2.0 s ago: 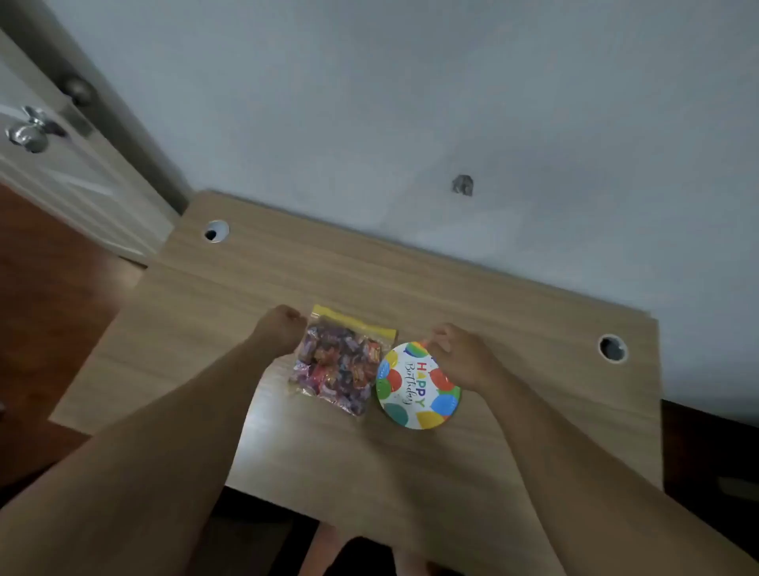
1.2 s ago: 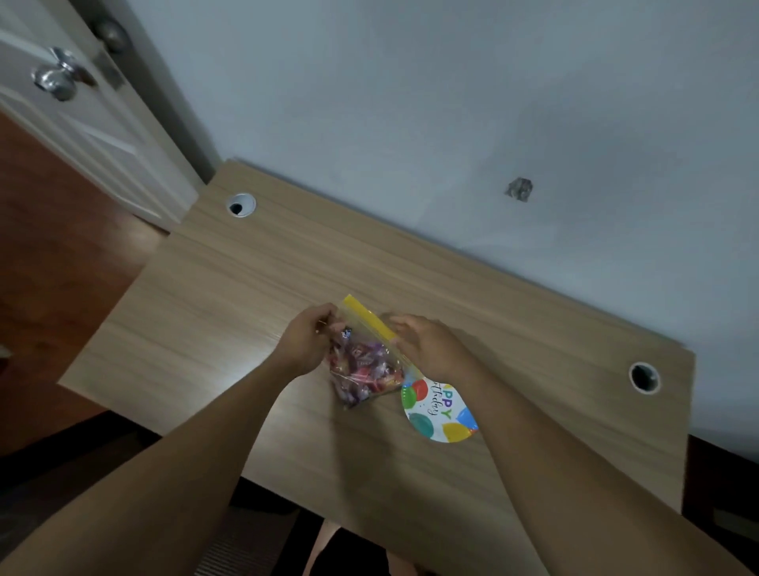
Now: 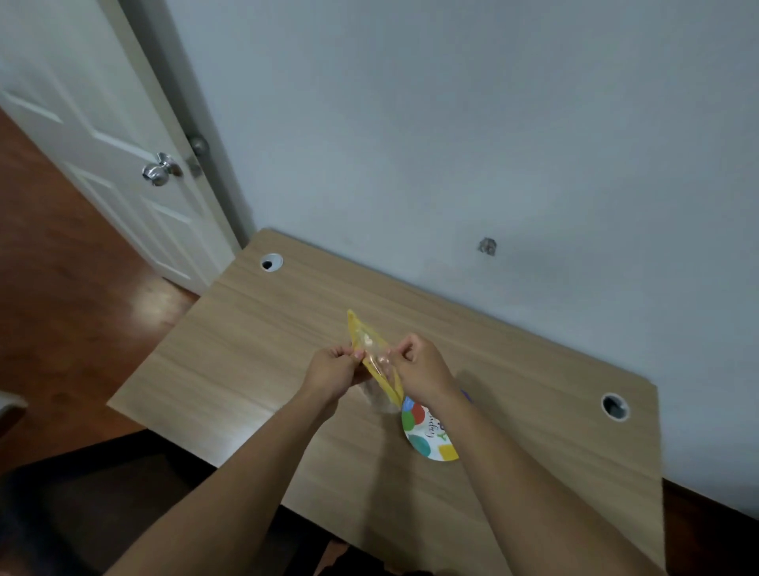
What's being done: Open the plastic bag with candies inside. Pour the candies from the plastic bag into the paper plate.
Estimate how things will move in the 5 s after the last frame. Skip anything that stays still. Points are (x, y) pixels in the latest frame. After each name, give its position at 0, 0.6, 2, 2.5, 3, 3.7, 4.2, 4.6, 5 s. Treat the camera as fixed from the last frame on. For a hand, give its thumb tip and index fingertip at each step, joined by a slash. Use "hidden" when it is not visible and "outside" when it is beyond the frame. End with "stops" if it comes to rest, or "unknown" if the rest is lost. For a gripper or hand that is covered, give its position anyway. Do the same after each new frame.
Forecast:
clear zip bag of candies with yellow seal: (376, 366) (387, 368) (434, 432) (433, 467) (432, 473) stops
left hand: (359, 355)/(368, 363) (341, 367)/(340, 379) (425, 407)/(413, 398) (429, 436)/(428, 435) (429, 439)/(415, 485) (427, 440)/(415, 486) (423, 448)/(420, 481) (428, 449)/(419, 479) (441, 460)/(417, 483)
right hand: (385, 351)/(396, 361) (425, 345)/(429, 352) (440, 418)/(448, 408) (447, 464)/(452, 456) (455, 476)/(450, 462) (450, 465)/(450, 454) (448, 471)/(447, 465) (450, 469)/(453, 470) (449, 471)/(454, 469)

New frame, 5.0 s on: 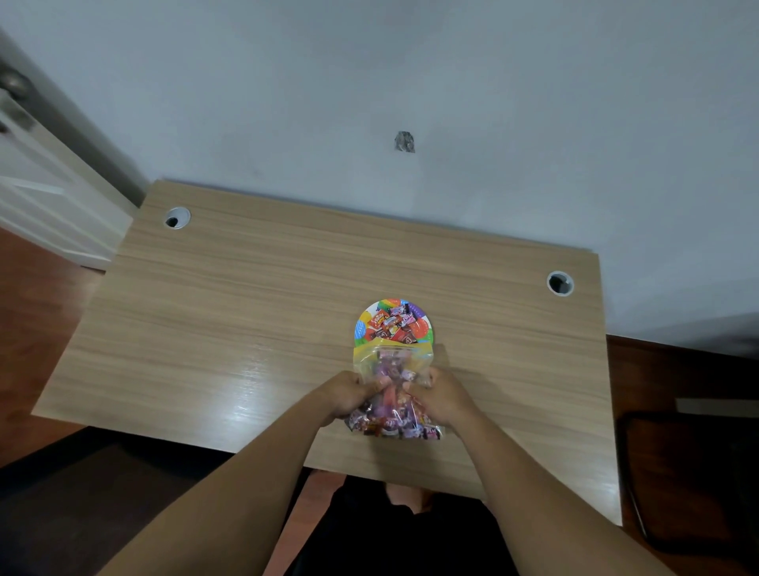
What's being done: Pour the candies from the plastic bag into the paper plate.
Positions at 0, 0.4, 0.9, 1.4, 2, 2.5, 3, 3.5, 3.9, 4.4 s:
clear zip bag of candies with yellow seal: (394, 390) (395, 392) (394, 387) (395, 381) (390, 380) (393, 377) stops
left hand: (393, 377)/(378, 403) (387, 383)/(380, 395) (388, 381)/(380, 394) (385, 378)/(382, 383) (387, 373)/(381, 380) (388, 364)/(381, 375) (377, 371)/(379, 374) (385, 379)/(386, 376) (388, 381)/(387, 380) (386, 374)/(382, 379)
right hand: (406, 384)/(410, 381) (409, 388)/(412, 386) (410, 381)/(412, 376) (407, 378)/(415, 373) (405, 373)/(401, 375) (407, 369)/(406, 380) (401, 397)/(406, 392) (408, 384)/(411, 382) (406, 375)/(408, 381) (396, 380)/(397, 383)

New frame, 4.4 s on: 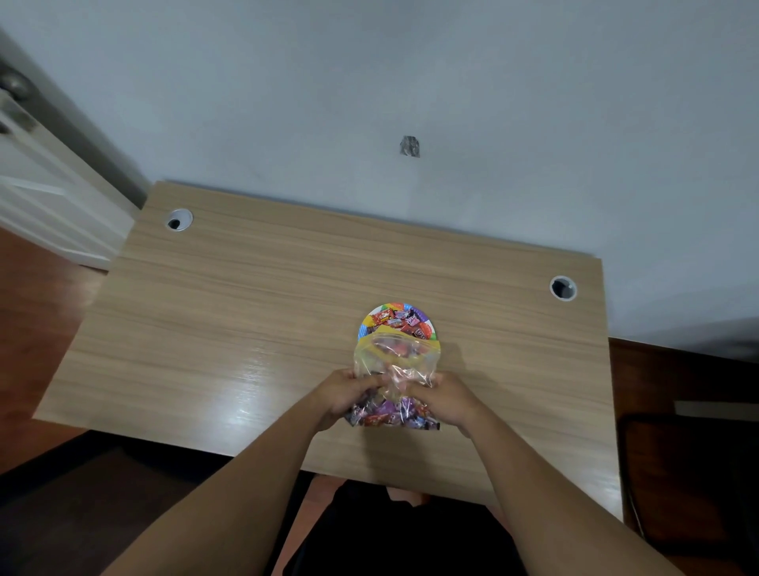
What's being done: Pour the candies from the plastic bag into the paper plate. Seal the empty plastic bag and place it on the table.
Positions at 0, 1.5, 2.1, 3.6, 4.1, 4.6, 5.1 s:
clear zip bag of candies with yellow seal: (395, 380) (378, 274) (385, 275) (325, 246) (316, 249) (305, 293) (296, 330)
left hand: (390, 380)/(386, 385) (345, 247)/(349, 250) (360, 226)/(349, 231) (244, 182)/(240, 199) (230, 199)/(229, 215) (238, 267)/(241, 284) (229, 293)/(233, 295)
right hand: (401, 386)/(401, 389) (418, 268)/(420, 261) (377, 232)/(383, 237) (337, 229)/(358, 234) (332, 241)/(369, 254) (330, 297)/(352, 304) (337, 324)/(338, 330)

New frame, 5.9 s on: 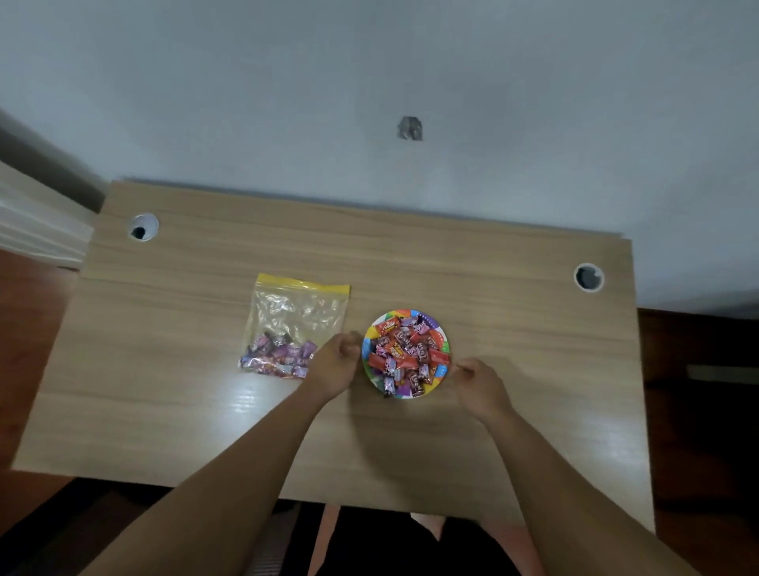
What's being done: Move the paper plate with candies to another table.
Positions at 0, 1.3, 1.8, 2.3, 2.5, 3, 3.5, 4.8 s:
colorful birthday paper plate: (406, 354) (531, 421) outside outside outside outside outside outside
left hand: (356, 347)/(355, 339) (481, 396)/(481, 400) outside outside outside outside outside outside
right hand: (454, 372)/(451, 372) (590, 454)/(587, 461) outside outside outside outside outside outside

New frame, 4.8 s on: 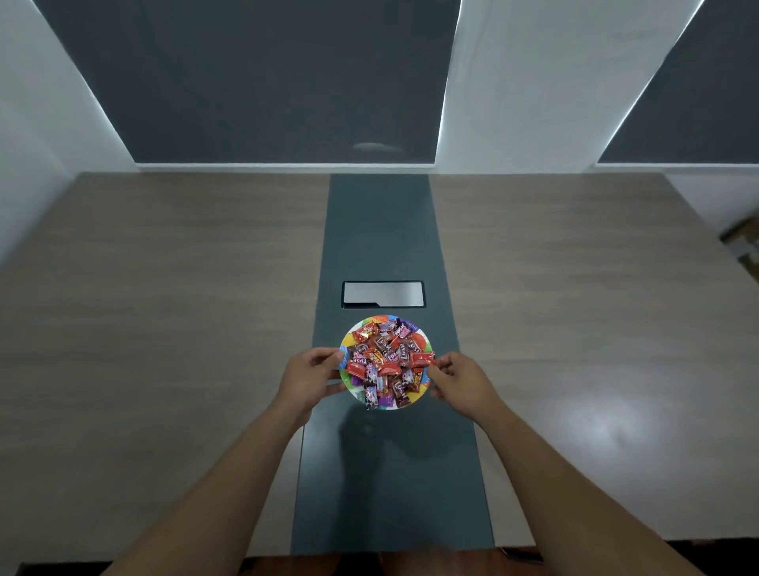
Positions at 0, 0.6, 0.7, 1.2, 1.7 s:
colorful birthday paper plate: (385, 362) (382, 299) (383, 295) stops
left hand: (342, 353)/(345, 357) (347, 294)/(349, 299) (349, 291)/(351, 296) (356, 285)/(356, 289) (348, 286)/(348, 293)
right hand: (427, 370)/(434, 375) (417, 303)/(420, 309) (416, 298)/(419, 304) (413, 293)/(414, 298) (414, 300)/(414, 301)

